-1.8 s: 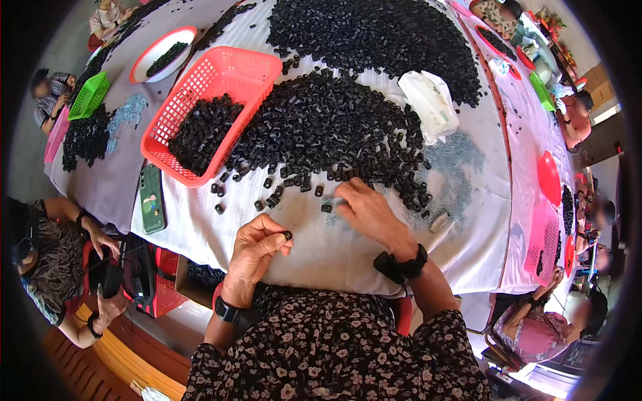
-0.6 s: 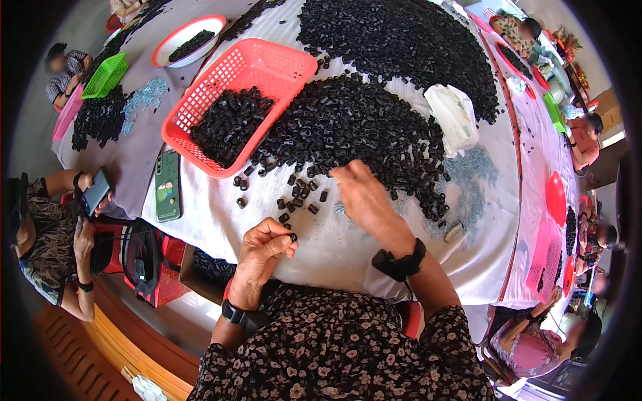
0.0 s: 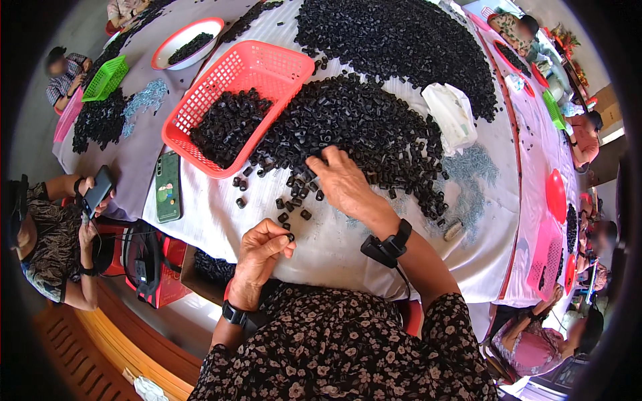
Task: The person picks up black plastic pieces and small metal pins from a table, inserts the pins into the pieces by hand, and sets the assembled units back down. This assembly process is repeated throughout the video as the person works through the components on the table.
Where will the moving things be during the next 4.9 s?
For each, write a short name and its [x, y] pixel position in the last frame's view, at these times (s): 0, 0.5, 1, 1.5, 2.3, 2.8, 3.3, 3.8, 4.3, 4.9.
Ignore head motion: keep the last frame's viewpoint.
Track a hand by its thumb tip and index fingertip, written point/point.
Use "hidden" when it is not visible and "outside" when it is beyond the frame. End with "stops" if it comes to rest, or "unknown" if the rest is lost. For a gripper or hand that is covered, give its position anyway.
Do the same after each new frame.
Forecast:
small black plastic piece: [291, 238] [297, 232] [290, 232] [293, 233] [338, 223] [360, 232] [360, 233] [353, 230] [348, 232] hidden
left hand: [285, 237]/[286, 234] [292, 231]/[291, 229] [284, 232]/[284, 230] [288, 232]/[288, 231] [333, 225]/[334, 217] [357, 235]/[360, 230] [359, 236]/[358, 232] [351, 232]/[350, 229] [346, 232]/[345, 233] [334, 226]/[330, 234]
right hand: [328, 176]/[315, 164] [355, 169]/[347, 161] [330, 179]/[326, 176] [324, 184]/[322, 179] [376, 229]/[372, 222] [374, 235]/[372, 224] [370, 236]/[369, 225] [360, 235]/[360, 224] [354, 240]/[354, 230] [339, 238]/[341, 221]

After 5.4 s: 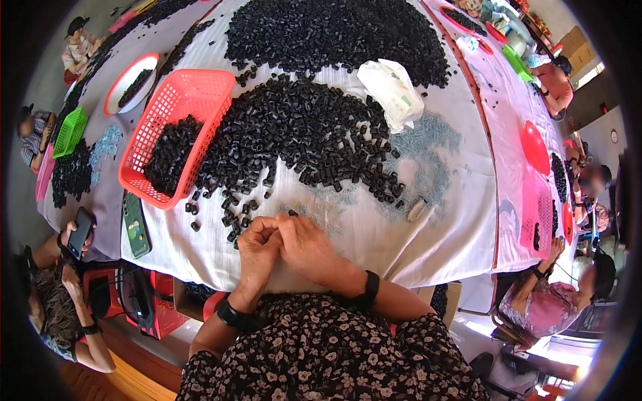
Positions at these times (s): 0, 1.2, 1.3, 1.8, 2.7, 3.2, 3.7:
left hand: [281, 229]/[285, 224] [161, 172]/[150, 166] [160, 172]/[149, 166] [165, 176]/[155, 166] [253, 208]/[254, 204] [266, 236]/[261, 225] [266, 235]/[264, 223]
right hand: [282, 240]/[281, 220] [425, 166]/[427, 163] [426, 167]/[428, 164] [407, 187]/[403, 182] [325, 245]/[319, 239] [291, 228]/[285, 220] [284, 228]/[277, 224]

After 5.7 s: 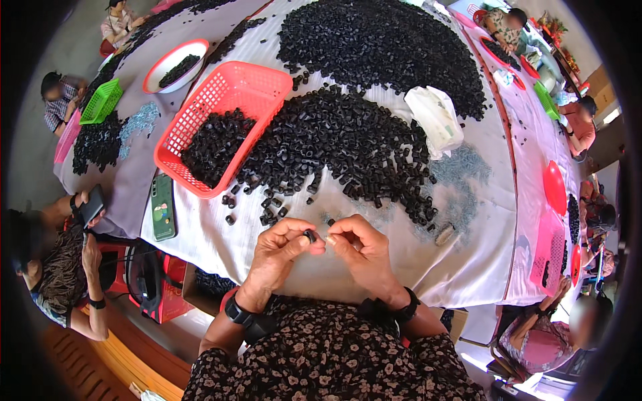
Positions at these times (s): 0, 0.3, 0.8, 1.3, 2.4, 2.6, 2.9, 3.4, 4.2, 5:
small black plastic piece: [310, 236] [305, 235] [312, 241] [312, 249] [302, 264] [302, 266] [303, 265] [306, 265] [305, 261] [306, 259]
small metal pin: [326, 239] [325, 237] [319, 241] [316, 248] hidden hidden hidden hidden hidden hidden
left hand: [307, 238]/[312, 226] [299, 235]/[303, 227] [304, 240]/[309, 233] [309, 252]/[308, 246] [296, 267]/[297, 262] [297, 266]/[298, 262] [297, 267]/[298, 262] [301, 266]/[303, 261] [298, 261]/[300, 255] [300, 260]/[307, 252]
right hand: [331, 239]/[333, 231] [330, 240]/[329, 234] [327, 240]/[325, 235] [322, 247]/[326, 246] [370, 225]/[370, 219] [385, 221]/[386, 218] [373, 219]/[374, 218] [364, 218]/[367, 213] [373, 216]/[377, 214] [371, 206]/[374, 206]

